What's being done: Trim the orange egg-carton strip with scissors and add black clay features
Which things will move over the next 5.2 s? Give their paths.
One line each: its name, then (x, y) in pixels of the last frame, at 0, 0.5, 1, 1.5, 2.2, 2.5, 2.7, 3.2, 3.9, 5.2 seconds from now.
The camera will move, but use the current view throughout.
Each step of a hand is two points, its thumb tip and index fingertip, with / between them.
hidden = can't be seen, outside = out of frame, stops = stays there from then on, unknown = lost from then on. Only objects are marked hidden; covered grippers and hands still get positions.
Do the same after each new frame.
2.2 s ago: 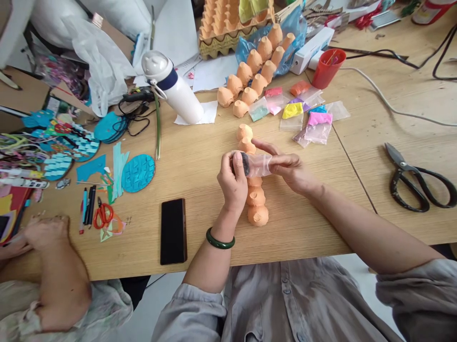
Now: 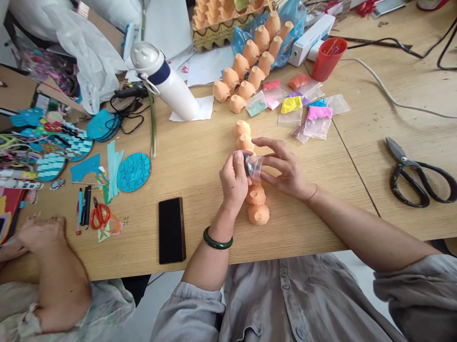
small clear bag of black clay: (251, 166) (249, 162) (249, 163) (242, 161) (238, 158) (221, 148) (208, 145) (222, 118) (224, 114) (224, 114)
small piece of black clay: hidden (264, 159) (259, 159) (266, 154) (275, 156) (280, 156) (281, 156) (282, 144) (269, 156) (262, 159)
left hand: (239, 149)/(251, 155) (233, 147)/(245, 155) (235, 148)/(246, 155) (227, 147)/(239, 153) (226, 145)/(237, 152) (209, 145)/(213, 147) (203, 149)/(200, 147) (218, 120)/(216, 114) (270, 159)/(273, 150) (258, 157)/(263, 151)
right hand: (255, 175)/(253, 169) (260, 165)/(260, 165) (255, 170)/(253, 163) (262, 159)/(262, 159) (268, 142)/(265, 149) (270, 140)/(266, 149) (271, 142)/(267, 149) (276, 148)/(273, 137) (275, 140)/(270, 171) (264, 153)/(263, 172)

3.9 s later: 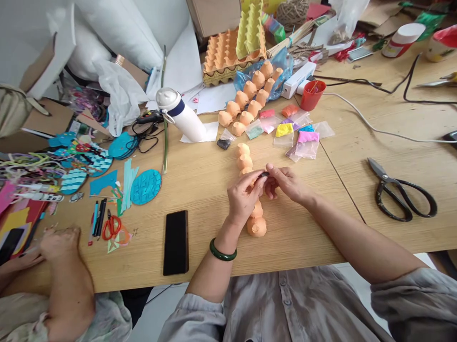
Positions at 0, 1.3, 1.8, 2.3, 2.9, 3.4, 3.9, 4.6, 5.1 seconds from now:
small piece of black clay: (264, 175) (258, 177) (255, 177) (256, 178) (249, 176) (232, 172) (228, 173) hidden hidden
left hand: (264, 177)/(267, 170) (254, 176)/(258, 170) (258, 178)/(261, 170) (252, 176)/(261, 170) (255, 176)/(259, 172) (238, 168)/(244, 167) (232, 171)/(236, 160) (233, 165)/(236, 162) (243, 170)/(245, 165)
right hand: (266, 163)/(265, 187) (258, 173)/(258, 188) (260, 174)/(258, 188) (260, 176)/(257, 188) (257, 179)/(255, 190) (261, 176)/(257, 184) (261, 173)/(255, 169) (262, 168)/(259, 166) (264, 170)/(258, 166)

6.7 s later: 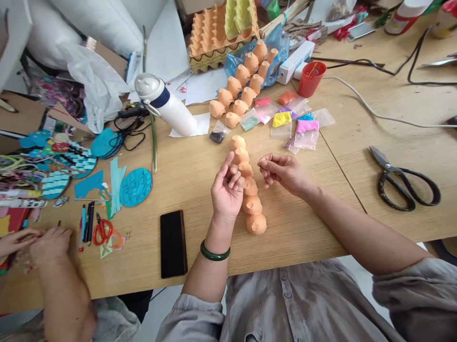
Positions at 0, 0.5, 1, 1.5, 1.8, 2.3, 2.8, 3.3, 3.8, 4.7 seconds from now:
small piece of black clay: (230, 177) (227, 181) (229, 180) (245, 175) (258, 172) (258, 171) (256, 171) stops
left hand: (227, 166)/(232, 154) (225, 169)/(228, 150) (226, 167)/(227, 156) (243, 167)/(244, 161) (260, 174)/(262, 171) (261, 175)/(259, 165) (254, 173)/(256, 169) (257, 174)/(256, 164) (251, 172)/(253, 170) (252, 171)/(255, 167)
right hand: (260, 162)/(263, 169) (261, 162)/(256, 163) (264, 157)/(263, 169) (262, 158)/(263, 172) (257, 164)/(261, 180) (258, 165)/(262, 177) (256, 167)/(258, 179) (257, 169)/(259, 175) (256, 170)/(257, 180) (255, 175)/(255, 179)

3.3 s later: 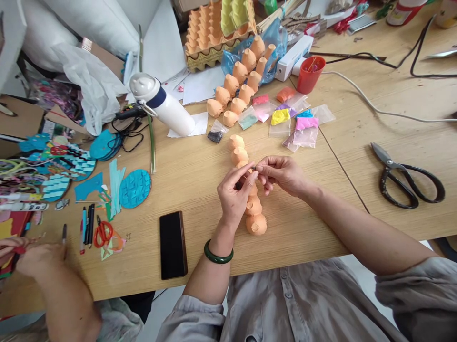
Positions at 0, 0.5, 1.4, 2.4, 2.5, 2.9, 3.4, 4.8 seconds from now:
orange egg-carton strip: (251, 189) (251, 189) (251, 189) (251, 189) (251, 189) (251, 189) (251, 189) (251, 172)
small piece of black clay: (253, 170) (253, 171) (255, 173) (252, 172) (252, 173) (251, 171) (249, 171) (262, 160)
left hand: (256, 173)/(255, 163) (250, 171)/(252, 169) (251, 170)/(254, 166) (250, 170)/(252, 169) (249, 170)/(252, 167) (247, 169)/(252, 168) (241, 166)/(250, 163) (254, 175)/(242, 164)
right hand: (255, 168)/(258, 174) (255, 168)/(256, 179) (254, 174)/(254, 179) (252, 175)/(250, 179) (252, 175)/(253, 180) (253, 170)/(254, 181) (251, 177)/(255, 179) (262, 161)/(261, 167)

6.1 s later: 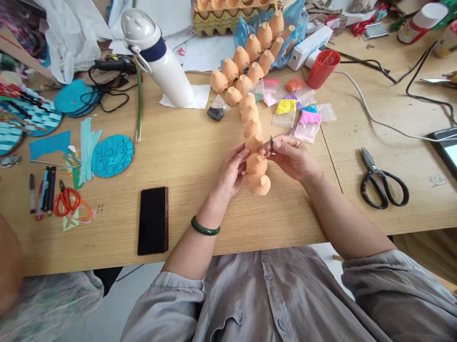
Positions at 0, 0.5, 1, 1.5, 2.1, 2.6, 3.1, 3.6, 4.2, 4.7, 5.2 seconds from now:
orange egg-carton strip: (254, 143) (263, 149) (266, 135) (264, 126) (238, 122) (231, 127) (233, 125) (233, 123) (229, 122) stops
small piece of black clay: (271, 144) (278, 131) (290, 125) (288, 127) (264, 150) (256, 157) (260, 155) (261, 157) (255, 156) (254, 155) (253, 152)
left hand: (249, 148)/(252, 147) (272, 158)/(270, 165) (271, 159)/(266, 160) (276, 164)/(270, 158) (247, 142)/(246, 140) (248, 141)/(246, 151) (254, 148)/(250, 145) (255, 149)/(250, 146) (250, 147)/(245, 143) (249, 146)/(244, 147) (249, 146)/(245, 147)
right hand: (274, 140)/(270, 148) (280, 130)/(276, 139) (291, 123)/(290, 136) (286, 123)/(286, 133) (267, 152)/(261, 146) (261, 160)/(257, 158) (264, 158)/(259, 155) (260, 159)/(257, 157) (259, 161)/(264, 159) (261, 158)/(261, 154) (263, 155)/(260, 148)

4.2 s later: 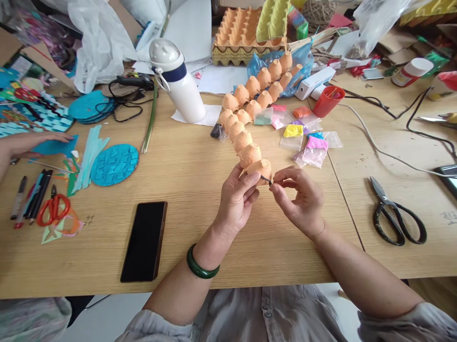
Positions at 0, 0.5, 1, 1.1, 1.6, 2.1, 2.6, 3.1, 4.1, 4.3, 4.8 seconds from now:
orange egg-carton strip: (243, 144) (244, 144) (244, 143) (245, 142) (249, 134) (264, 136) (266, 136) (277, 140) (281, 144) stops
small piece of black clay: (266, 180) (265, 178) (264, 176) (265, 175) (276, 187) (279, 184) (277, 187) (268, 182) (268, 181) (266, 181) (273, 179)
left hand: (263, 170)/(255, 165) (262, 170)/(254, 169) (261, 170)/(255, 169) (262, 170)/(256, 168) (274, 181)/(264, 161) (271, 176)/(264, 153) (277, 184)/(258, 152) (276, 182)/(259, 152) (276, 183)/(261, 153) (278, 183)/(258, 152) (275, 181)/(266, 158)
right hand: (270, 185)/(275, 184) (271, 182)/(272, 178) (275, 179)/(272, 172) (280, 176)/(275, 169) (291, 155)/(269, 170) (287, 161)/(275, 168) (284, 165)/(272, 173) stops

